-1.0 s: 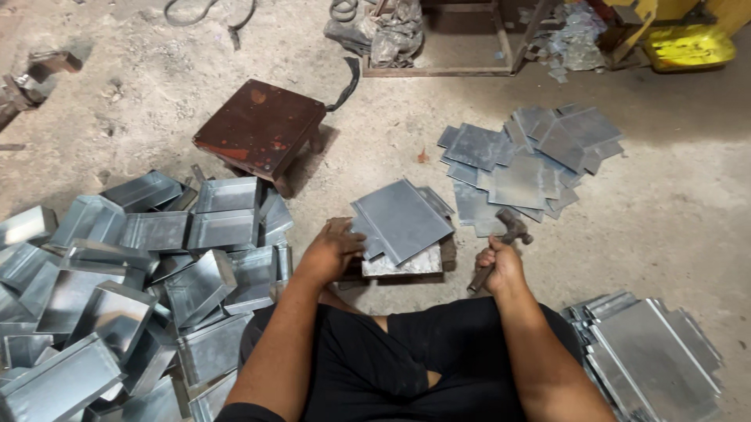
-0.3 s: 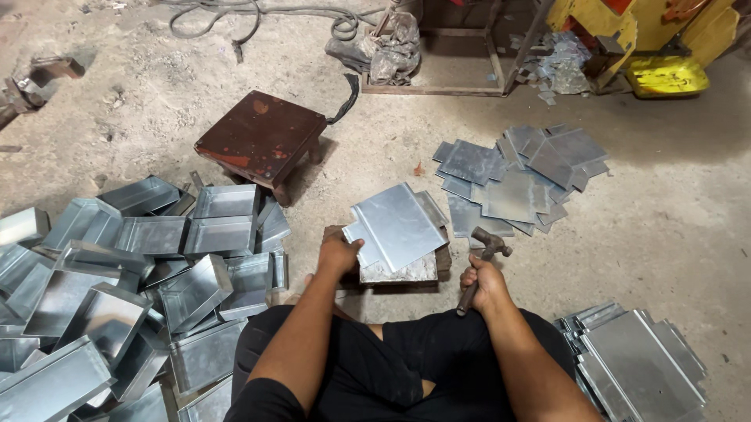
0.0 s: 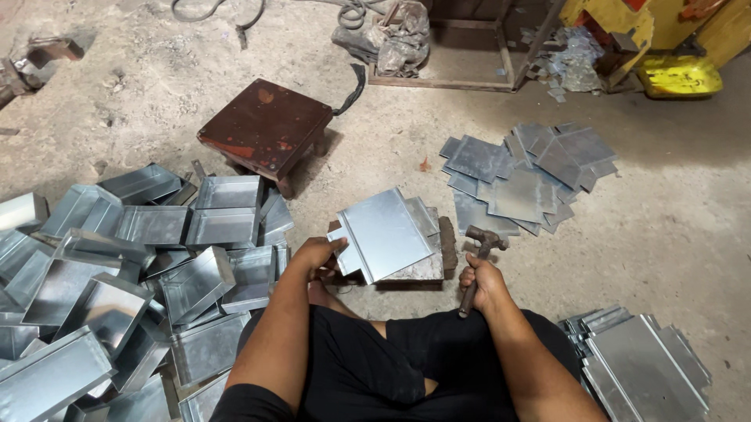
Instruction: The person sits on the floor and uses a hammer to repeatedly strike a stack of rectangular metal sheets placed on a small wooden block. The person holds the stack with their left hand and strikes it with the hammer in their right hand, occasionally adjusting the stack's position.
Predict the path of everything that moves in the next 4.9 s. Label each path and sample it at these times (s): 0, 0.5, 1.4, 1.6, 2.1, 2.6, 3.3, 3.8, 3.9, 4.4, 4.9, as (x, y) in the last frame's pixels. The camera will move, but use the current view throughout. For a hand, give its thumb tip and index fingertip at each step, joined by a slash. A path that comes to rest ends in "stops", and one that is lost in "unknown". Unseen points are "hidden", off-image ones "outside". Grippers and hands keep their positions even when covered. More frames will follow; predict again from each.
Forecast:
hammer: (479, 263) (461, 253) (509, 280) (449, 246) (427, 270) (446, 264) (446, 255) (619, 256) (683, 330) (473, 225) (436, 263)
flat metal sheet with tabs: (384, 234) (364, 230) (372, 236) (371, 233) (372, 228) (372, 226) (370, 226) (375, 230) (378, 235) (378, 228) (383, 230)
left hand: (344, 240)/(339, 251) (330, 218)/(306, 229) (352, 220)/(318, 226) (349, 217)/(317, 225) (348, 216)/(316, 226) (348, 215)/(316, 226) (347, 217)/(317, 227) (351, 217)/(321, 226) (354, 217)/(325, 228) stops
right hand: (467, 253)/(471, 261) (447, 267)/(452, 266) (471, 293)/(471, 282) (454, 276)/(460, 278) (432, 289)/(439, 287) (447, 290)/(451, 294) (444, 296)/(449, 296) (556, 291)/(529, 279) (664, 360)/(608, 298) (478, 268)/(477, 278) (451, 287)/(455, 289)

